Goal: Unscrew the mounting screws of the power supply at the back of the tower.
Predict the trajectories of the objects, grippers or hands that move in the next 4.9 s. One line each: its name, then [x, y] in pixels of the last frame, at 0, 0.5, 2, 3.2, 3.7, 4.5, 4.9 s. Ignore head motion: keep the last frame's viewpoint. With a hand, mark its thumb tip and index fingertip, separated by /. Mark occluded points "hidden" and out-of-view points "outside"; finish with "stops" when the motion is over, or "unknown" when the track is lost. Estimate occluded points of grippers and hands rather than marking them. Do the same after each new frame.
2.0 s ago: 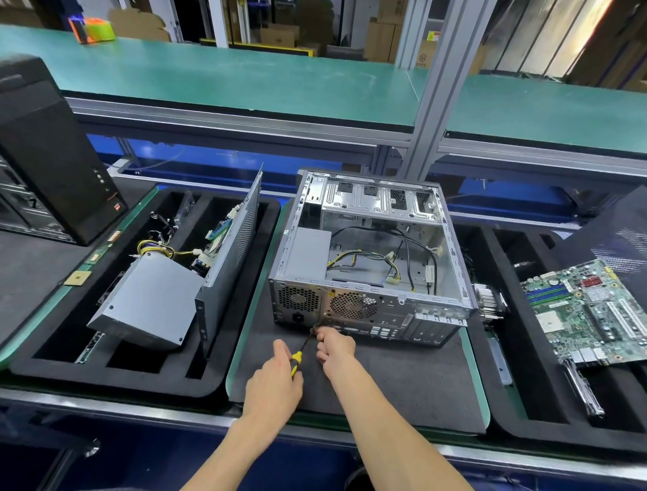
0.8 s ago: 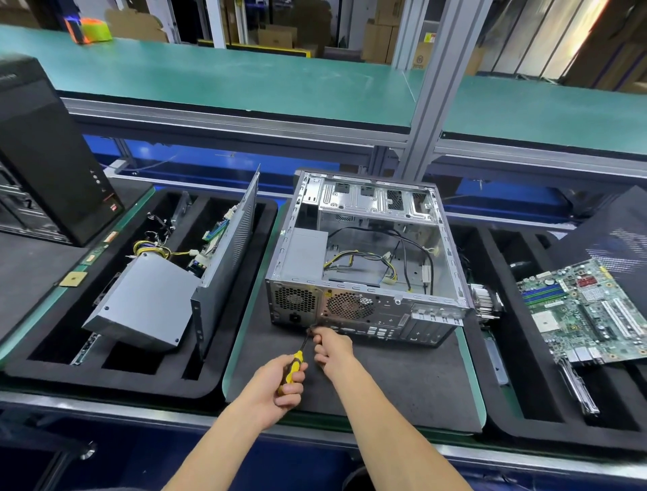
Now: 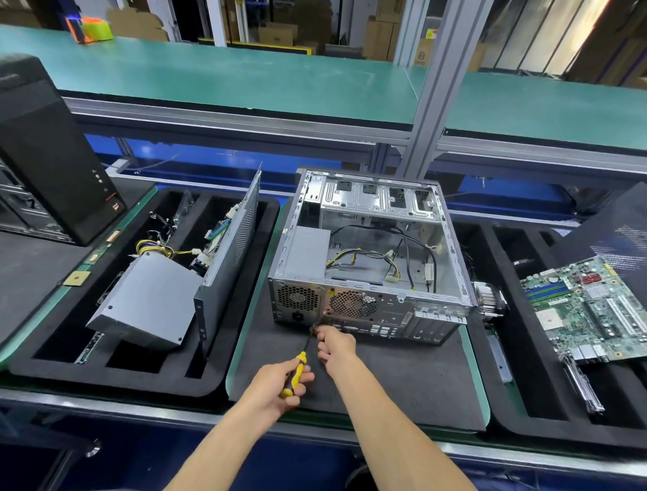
left hand: [299, 363]/[309, 371] [304, 366]/[292, 366] [307, 363]/[297, 373] [310, 360]/[318, 374] [313, 365]/[302, 376] [303, 357]/[318, 364] [314, 365]/[295, 355]
right hand: [315, 335]/[321, 336] [315, 336]/[321, 336] [325, 339]/[328, 333] [325, 333]/[321, 332] [325, 334]/[320, 335] [314, 342]/[305, 344] [312, 341]/[304, 344]

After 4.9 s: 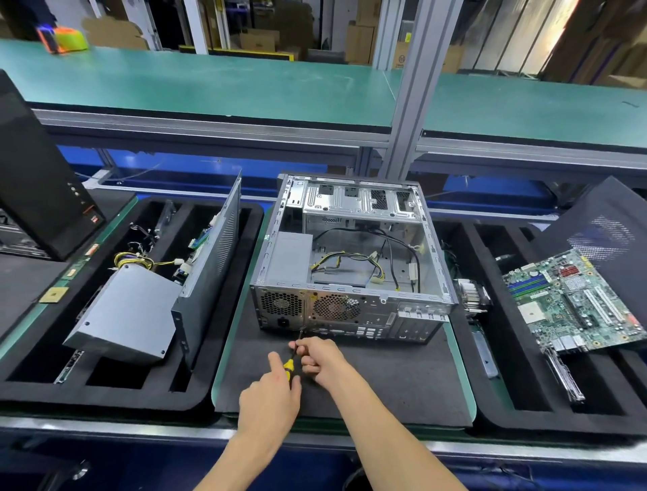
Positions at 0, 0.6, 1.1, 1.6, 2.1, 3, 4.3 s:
left hand: [300, 371]/[280, 363] [288, 367]/[301, 380] [300, 360]/[297, 375] [290, 363]/[275, 369] [289, 368]/[298, 371] [288, 368]/[291, 381] [288, 367]/[302, 375]

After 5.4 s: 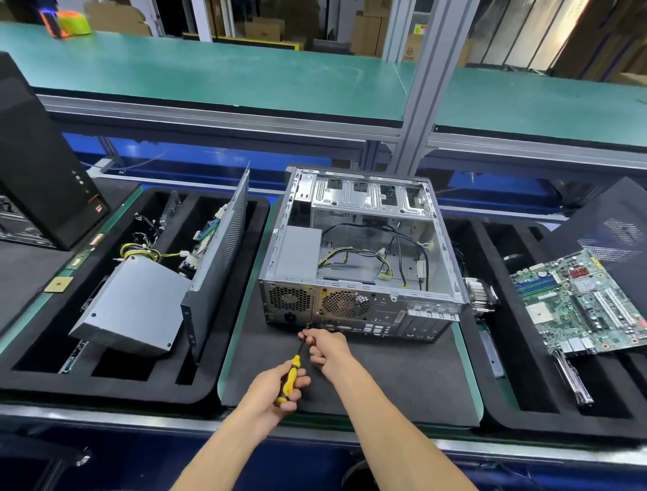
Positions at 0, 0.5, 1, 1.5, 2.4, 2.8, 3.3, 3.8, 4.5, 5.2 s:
yellow and black screwdriver: [295, 363] [290, 361] [293, 358] [294, 360] [290, 353] [296, 359] [289, 354] [296, 358] [292, 351] [287, 361]
left hand: [292, 364]/[305, 375] [292, 365]/[284, 374] [292, 352]/[293, 369] [290, 357]/[295, 376] [290, 350]/[279, 367] [294, 356]/[309, 368] [290, 354]/[284, 364] [304, 355]/[293, 368] [291, 354]/[300, 354] [283, 358]/[294, 374]
right hand: [305, 337]/[302, 340] [308, 336]/[304, 337] [312, 337]/[312, 333] [309, 335]/[311, 333] [310, 337]/[315, 336] [307, 334]/[301, 337] [307, 334]/[303, 336] [305, 336]/[303, 338] [309, 333]/[310, 332] [308, 333]/[315, 332]

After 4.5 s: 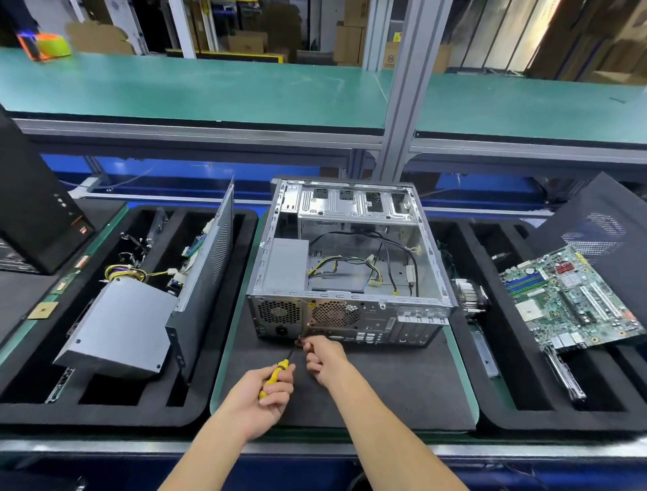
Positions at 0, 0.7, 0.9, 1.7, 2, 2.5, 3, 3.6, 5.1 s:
small silver screws: hidden hidden hidden [318, 369] [321, 379] [327, 373] [359, 367] [375, 385] hidden
left hand: [283, 368]/[292, 368] [275, 372]/[287, 388] [275, 372]/[288, 388] [274, 379]/[264, 382] [279, 384]/[268, 381] [299, 374]/[298, 367] [316, 364]/[323, 365] [328, 373]/[328, 370] [448, 359]/[461, 362]
right hand: [302, 345]/[303, 344] [300, 346]/[307, 344] [300, 346]/[306, 344] [320, 369]/[322, 375] [322, 378]/[325, 379] [331, 374]/[335, 375] [361, 363]/[356, 359] [372, 364]/[355, 361] [491, 368]/[510, 387]

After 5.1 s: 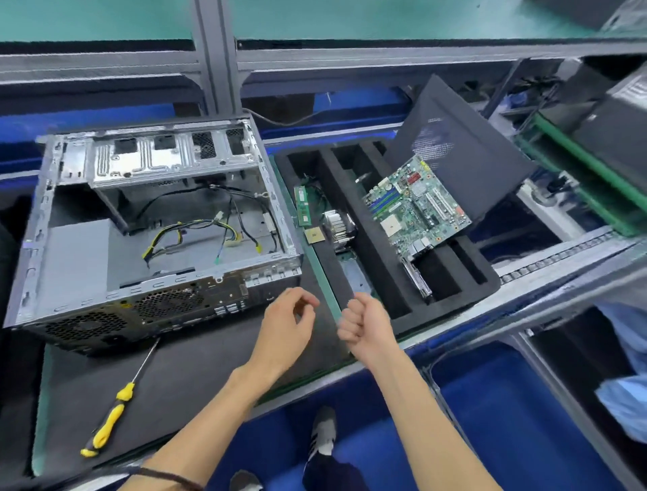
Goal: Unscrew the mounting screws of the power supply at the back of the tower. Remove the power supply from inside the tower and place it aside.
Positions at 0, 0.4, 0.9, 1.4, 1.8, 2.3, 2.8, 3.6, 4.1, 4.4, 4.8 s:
grey metal power supply: [76, 267] [76, 267] [76, 267] [76, 267] [76, 267] [76, 267] [76, 267] [89, 275] [89, 268] [91, 266] [87, 270]
left hand: [309, 308]/[319, 308] [333, 304]/[350, 302] [331, 302]/[347, 301] [249, 334]/[271, 338] [145, 389]/[133, 382] [85, 375]/[81, 373] [43, 239]/[25, 244] [44, 239]/[27, 258] [61, 235]/[34, 265] [85, 240]/[38, 268] [97, 248]/[55, 257]
right hand: [354, 299]/[367, 315] [363, 297]/[360, 303] [363, 284]/[360, 300] [289, 287]/[312, 303] [158, 378]/[157, 386] [78, 329]/[86, 343] [66, 215]/[74, 210] [60, 219]/[85, 240] [81, 213]/[111, 228] [93, 213]/[114, 226] [79, 209]/[87, 241]

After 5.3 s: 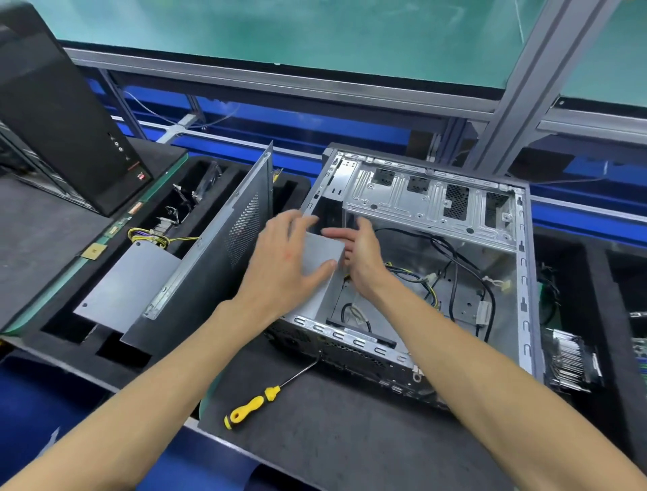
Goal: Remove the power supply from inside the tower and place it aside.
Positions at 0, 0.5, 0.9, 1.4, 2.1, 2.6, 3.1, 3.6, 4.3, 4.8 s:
grey metal power supply: [311, 278] [317, 278] [316, 277] [318, 275] [321, 259] [321, 259] [320, 258] [321, 259] stops
left hand: [335, 261]/[313, 217] [342, 262]/[339, 245] [343, 254]/[343, 243] [356, 268]/[342, 219] [361, 254]/[348, 203] [334, 248]/[284, 209] [338, 254]/[293, 204] [345, 245]/[305, 205] [338, 255]/[309, 200] [346, 252]/[308, 201]
right hand: [358, 219]/[322, 238] [350, 279]/[343, 293] [350, 270]/[342, 290] [355, 217]/[357, 244] [350, 201]/[328, 217] [327, 217]/[326, 235] [328, 217]/[325, 237] [338, 208]/[319, 221] [340, 206]/[340, 214] [344, 216]/[339, 229]

